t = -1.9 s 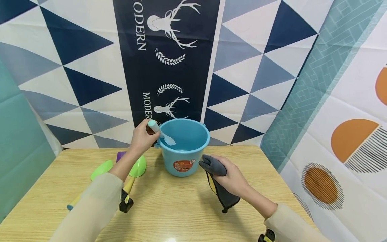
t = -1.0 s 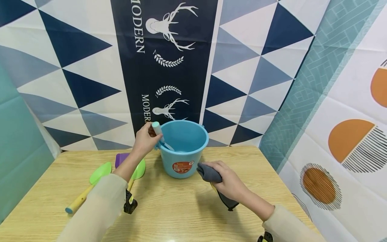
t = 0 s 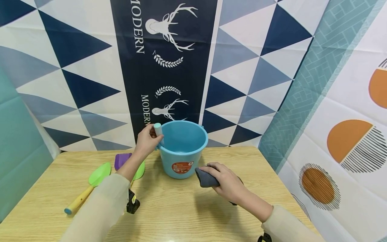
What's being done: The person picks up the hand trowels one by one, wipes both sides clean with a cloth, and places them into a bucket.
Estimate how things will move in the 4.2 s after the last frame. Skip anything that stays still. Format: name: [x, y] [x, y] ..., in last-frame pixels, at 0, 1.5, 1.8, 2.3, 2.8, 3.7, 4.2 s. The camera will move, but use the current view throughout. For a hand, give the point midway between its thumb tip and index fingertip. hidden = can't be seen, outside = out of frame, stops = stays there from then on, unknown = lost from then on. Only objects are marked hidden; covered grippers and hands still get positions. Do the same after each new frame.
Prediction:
left hand: [166, 131] [167, 132] [167, 133] [166, 133] [166, 134] [156, 136] [147, 141]

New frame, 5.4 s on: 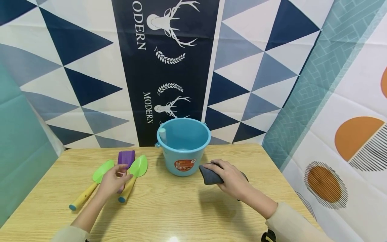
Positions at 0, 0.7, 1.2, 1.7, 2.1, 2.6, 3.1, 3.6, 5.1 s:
dark gray and yellow cloth: [215, 176] [211, 177] [211, 177] [212, 177] [213, 177] [212, 177] [211, 177] [211, 177] [197, 178]
left hand: [136, 170] [136, 178] [138, 179] [138, 181] [139, 184] stops
right hand: [215, 174] [211, 175] [212, 175] [213, 175] [214, 175] [212, 175] [211, 175] [211, 175] [197, 177]

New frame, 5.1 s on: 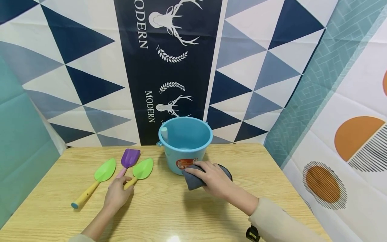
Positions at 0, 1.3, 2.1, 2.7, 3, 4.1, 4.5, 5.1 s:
dark gray and yellow cloth: [199, 178] [193, 178] [190, 177] [189, 176] [191, 176] [192, 176] [197, 174] [203, 169]
green trowel with yellow handle: [135, 179] [141, 185] [157, 190] [161, 189] [164, 188] [165, 185] stops
left hand: [138, 183] [141, 190] [157, 194] [165, 192] [165, 192] [167, 189] [167, 188] [164, 190]
right hand: [199, 177] [191, 176] [184, 176] [179, 180] [183, 179] [181, 176] [186, 177] [194, 169]

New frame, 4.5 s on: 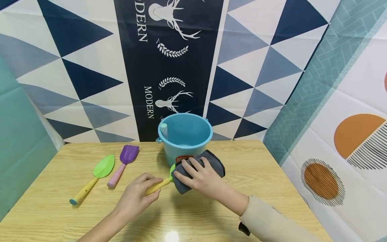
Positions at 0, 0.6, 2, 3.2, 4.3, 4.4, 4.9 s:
dark gray and yellow cloth: [197, 171] [203, 166] [201, 172] [208, 164] [209, 161] [212, 160] [212, 169]
right hand: [187, 175] [194, 166] [189, 174] [197, 163] [200, 162] [203, 160] [211, 150]

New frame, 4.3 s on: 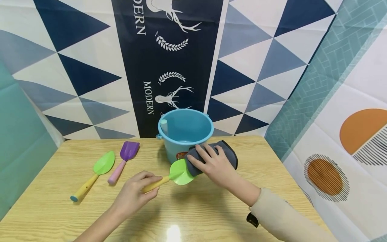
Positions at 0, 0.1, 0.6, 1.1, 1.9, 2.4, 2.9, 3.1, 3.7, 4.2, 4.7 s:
dark gray and yellow cloth: [210, 158] [213, 157] [213, 167] [206, 171] [201, 182] [201, 180] [195, 187] [201, 180] [200, 179] [200, 179] [205, 164]
green trowel with yellow handle: [168, 178] [167, 178] [170, 172] [173, 169] [175, 169] [180, 172] [180, 171] [176, 170] [179, 173] [174, 170] [170, 166]
left hand: [166, 185] [165, 185] [166, 181] [170, 178] [172, 178] [175, 180] [176, 179] [172, 179] [175, 180] [170, 179] [166, 174]
right hand: [201, 160] [204, 157] [212, 148] [208, 147] [201, 158] [204, 155] [198, 165] [203, 155] [202, 154] [201, 156] [208, 142]

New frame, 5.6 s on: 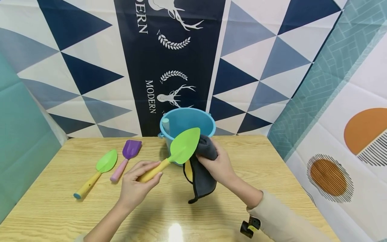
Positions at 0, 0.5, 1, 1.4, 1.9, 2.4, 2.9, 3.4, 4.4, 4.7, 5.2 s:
dark gray and yellow cloth: [201, 167] [200, 164] [188, 178] [189, 178] [203, 159] [194, 174] [188, 185] [188, 182] [198, 172] [204, 168] [215, 166]
green trowel with yellow handle: [169, 159] [169, 158] [171, 154] [171, 154] [172, 158] [177, 157] [178, 156] [179, 156] [173, 153] [170, 152] [165, 143]
left hand: [167, 170] [167, 168] [169, 164] [171, 164] [170, 168] [175, 166] [176, 165] [174, 164] [164, 164] [162, 161] [157, 150]
right hand: [205, 146] [206, 143] [192, 156] [192, 156] [211, 139] [199, 150] [191, 158] [192, 159] [204, 150] [209, 149] [217, 149]

